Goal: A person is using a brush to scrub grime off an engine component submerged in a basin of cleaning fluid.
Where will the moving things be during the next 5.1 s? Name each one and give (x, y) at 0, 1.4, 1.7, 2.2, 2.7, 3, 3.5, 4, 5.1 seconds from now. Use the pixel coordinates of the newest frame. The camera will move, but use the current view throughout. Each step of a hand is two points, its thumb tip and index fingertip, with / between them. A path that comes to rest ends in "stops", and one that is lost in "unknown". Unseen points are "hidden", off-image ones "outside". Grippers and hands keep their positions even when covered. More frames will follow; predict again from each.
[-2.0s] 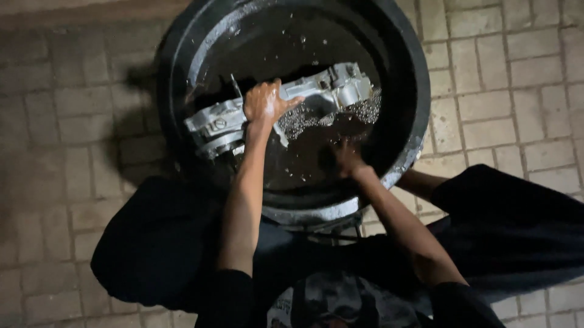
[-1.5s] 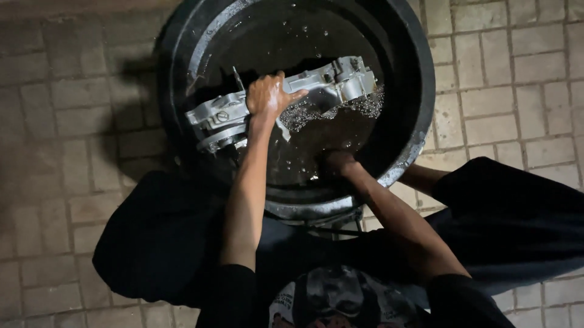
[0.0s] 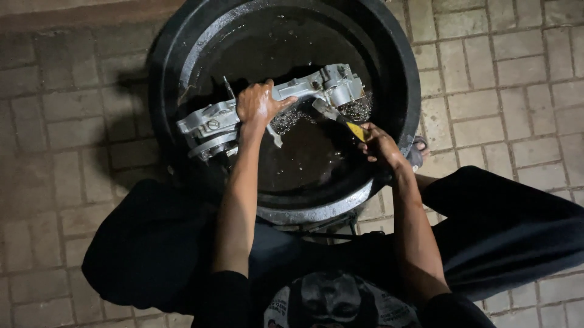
yellow-handled paintbrush: (341, 119) (344, 115) (338, 117) (340, 114) (347, 104) (344, 108) (345, 106) (343, 112) (331, 119)
right hand: (367, 134)/(359, 126) (347, 132)/(349, 117) (338, 126)/(342, 116) (342, 123)/(340, 113) (350, 111)/(351, 106) (346, 116)/(348, 111) (347, 113)/(351, 108) (346, 122)/(348, 117) (328, 132)/(334, 117)

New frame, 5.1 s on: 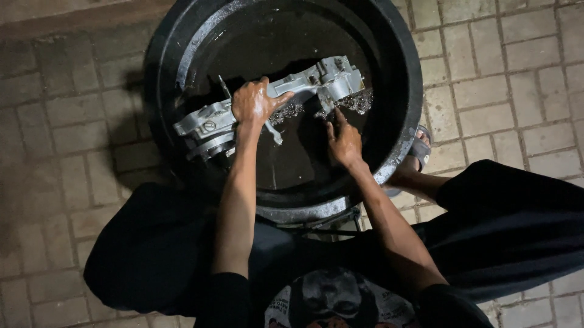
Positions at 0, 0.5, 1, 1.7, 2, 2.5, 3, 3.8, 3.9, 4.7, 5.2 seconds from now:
yellow-handled paintbrush: (331, 113) (331, 114) (330, 112) (331, 109) (331, 111) (331, 110) (331, 114) (333, 106) (333, 104) stops
right hand: (329, 126)/(335, 110) (329, 125)/(334, 109) (329, 125)/(334, 111) (331, 122)/(334, 109) (332, 122)/(334, 110) (331, 122)/(335, 110) (335, 125)/(339, 115) (335, 104)/(341, 110) (335, 103)/(340, 110) (338, 99)/(343, 105) (335, 97)/(345, 108)

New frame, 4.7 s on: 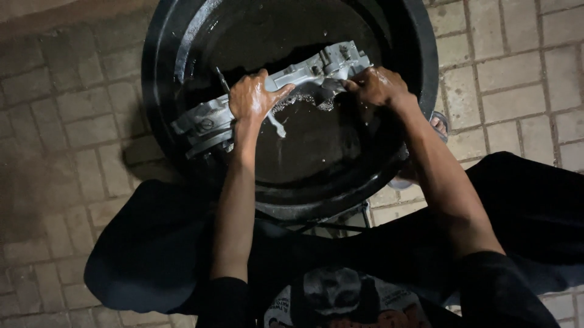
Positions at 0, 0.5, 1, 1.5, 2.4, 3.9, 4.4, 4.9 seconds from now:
yellow-handled paintbrush: (346, 86) (343, 85) (346, 87) (344, 109) (333, 104) (334, 102) (334, 105) (332, 100)
right hand: (347, 85)/(354, 90) (344, 82)/(356, 93) (348, 83)/(357, 94) (344, 116)/(343, 111) (328, 110)/(334, 105) (329, 104)/(333, 116) (332, 109)/(333, 113) (327, 111)/(329, 109)

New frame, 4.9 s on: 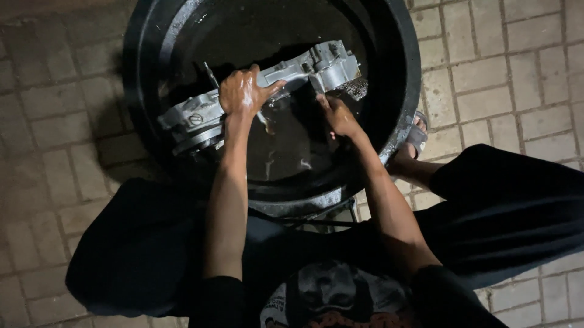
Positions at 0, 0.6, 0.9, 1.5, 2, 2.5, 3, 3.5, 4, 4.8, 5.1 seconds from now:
yellow-handled paintbrush: (322, 96) (349, 98) (364, 91) (327, 136) (325, 145) (324, 154) hidden hidden hidden hidden hidden
long brown wire brush: hidden hidden hidden hidden hidden hidden (353, 104) (349, 115) (350, 92) (349, 80) (349, 80)
right hand: (318, 106)/(319, 105) (343, 103)/(350, 103) (362, 99)/(367, 92) (330, 158)/(332, 147) (328, 159)/(331, 148) (348, 149)/(339, 134) (368, 112)/(365, 110) (370, 120)/(360, 113) (362, 100)/(363, 91) (367, 85)/(367, 64) (363, 82)/(371, 72)

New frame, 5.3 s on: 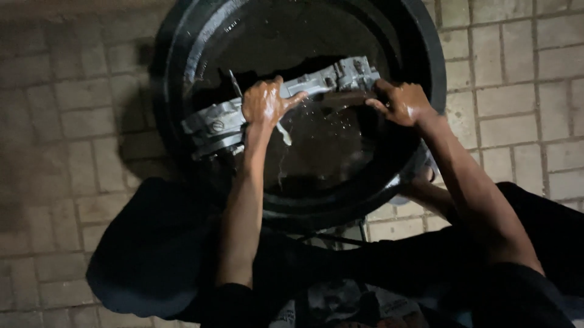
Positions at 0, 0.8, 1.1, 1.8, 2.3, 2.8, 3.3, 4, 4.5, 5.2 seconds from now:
long brown wire brush: (357, 98) (352, 99) (324, 115) (359, 95) (359, 100) (390, 95) (325, 107) (321, 82) (323, 91) (324, 91)
right hand: (372, 103)/(381, 95) (365, 109)/(373, 98) (328, 129)/(338, 116) (369, 102)/(378, 92) (370, 114)/(381, 106) (371, 99)/(389, 75) (325, 127)/(324, 94) (320, 96)/(321, 64) (320, 104)/(324, 73) (321, 101)/(325, 71)

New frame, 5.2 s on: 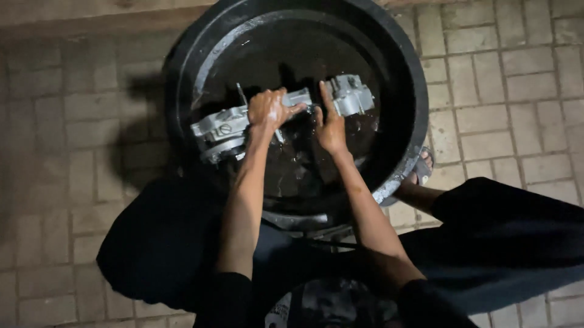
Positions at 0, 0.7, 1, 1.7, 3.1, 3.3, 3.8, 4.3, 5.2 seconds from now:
long brown wire brush: (319, 98) (317, 93) (319, 108) (315, 92) (316, 88) (314, 98) (318, 106) (323, 124) (315, 106)
right hand: (317, 108)/(319, 80) (316, 108)/(317, 79) (315, 121)/(317, 93) (313, 108)/(315, 78) (314, 106)/(316, 77) (310, 114)/(312, 86) (315, 125)/(316, 95) (323, 147)/(323, 116) (316, 126)/(313, 98)

